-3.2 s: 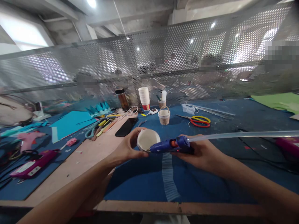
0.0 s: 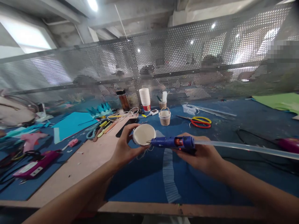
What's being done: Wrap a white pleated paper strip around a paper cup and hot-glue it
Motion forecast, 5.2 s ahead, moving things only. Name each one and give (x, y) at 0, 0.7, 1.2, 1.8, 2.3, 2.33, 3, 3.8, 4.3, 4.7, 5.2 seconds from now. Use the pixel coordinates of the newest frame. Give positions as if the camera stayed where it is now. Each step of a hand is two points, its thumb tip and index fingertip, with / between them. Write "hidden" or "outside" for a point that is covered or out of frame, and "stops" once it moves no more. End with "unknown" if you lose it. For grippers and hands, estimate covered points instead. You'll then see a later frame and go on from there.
right hand: (175, 151)/(175, 148) (175, 152)/(176, 151) (176, 154)/(177, 152) (176, 153)/(178, 152) (176, 153)/(179, 152) (176, 153)/(179, 151) (177, 152)/(179, 150) (176, 149)/(177, 148) (177, 146)/(177, 143) (176, 147)/(176, 145) (177, 151)/(181, 151)

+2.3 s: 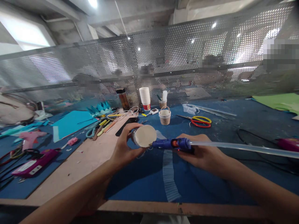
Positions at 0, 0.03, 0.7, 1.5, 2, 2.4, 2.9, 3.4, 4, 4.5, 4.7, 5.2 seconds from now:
blue hot glue gun: (174, 144) (174, 144) (174, 144) (175, 141) (177, 137) (177, 138) (174, 142) (174, 143) (174, 143) (175, 141) (175, 141) (181, 135)
right hand: (176, 152)/(179, 151) (176, 152)/(179, 151) (177, 152)/(179, 150) (176, 148)/(177, 147) (177, 145)/(177, 143) (176, 146)/(176, 145) (177, 150)/(181, 151) (177, 151)/(181, 151) (177, 151)/(180, 150) (178, 149)/(181, 148) (178, 148)/(180, 148) (179, 144)/(178, 139)

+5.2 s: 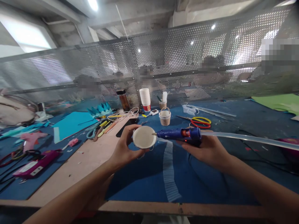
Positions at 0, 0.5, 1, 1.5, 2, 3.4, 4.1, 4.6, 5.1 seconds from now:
blue hot glue gun: (181, 135) (181, 138) (178, 141) (178, 142) (177, 145) (175, 149) (175, 149) stops
left hand: (149, 149)/(141, 128) (152, 153)/(141, 129) (153, 159)/(145, 131) (149, 153)/(144, 130) (148, 152)/(143, 130) (150, 154)/(146, 133) stops
right hand: (179, 144)/(178, 139) (178, 148)/(178, 143) (176, 151)/(176, 148) (176, 151)/(176, 148) (176, 153)/(178, 154) (178, 157)/(179, 156) (178, 156)/(180, 156) (178, 155)/(180, 155) (178, 152)/(179, 152)

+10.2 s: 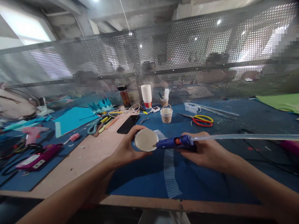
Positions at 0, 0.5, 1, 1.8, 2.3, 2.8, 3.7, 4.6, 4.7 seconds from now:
white paper cup: (146, 140) (146, 139) (145, 139) (143, 134) (144, 132) (143, 136) (149, 130) (150, 133) (149, 133)
blue hot glue gun: (177, 142) (178, 138) (183, 131) (186, 124) (186, 123) (191, 125) (195, 121) (183, 138) (183, 138)
left hand: (152, 152)/(148, 131) (151, 151)/(147, 130) (151, 150)/(145, 127) (143, 138)/(148, 127) (145, 140)/(144, 124) (148, 151)/(139, 125) (163, 139)/(149, 122) (158, 140)/(147, 126) (158, 141)/(147, 125)
right hand: (179, 151)/(181, 150) (178, 146)/(176, 144) (178, 140)/(175, 136) (180, 133)/(183, 138) (180, 131)/(182, 137) (184, 135)/(185, 138) (185, 128)/(189, 138) (181, 144)/(179, 139) (181, 143)/(180, 139)

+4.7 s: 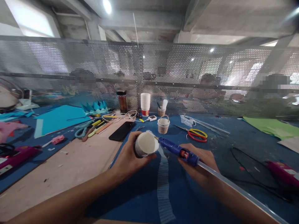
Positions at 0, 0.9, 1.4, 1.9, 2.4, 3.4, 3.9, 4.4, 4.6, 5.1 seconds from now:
blue hot glue gun: (180, 152) (176, 153) (177, 153) (176, 154) (176, 153) (175, 153) (175, 154) (174, 155) (177, 154) (179, 153)

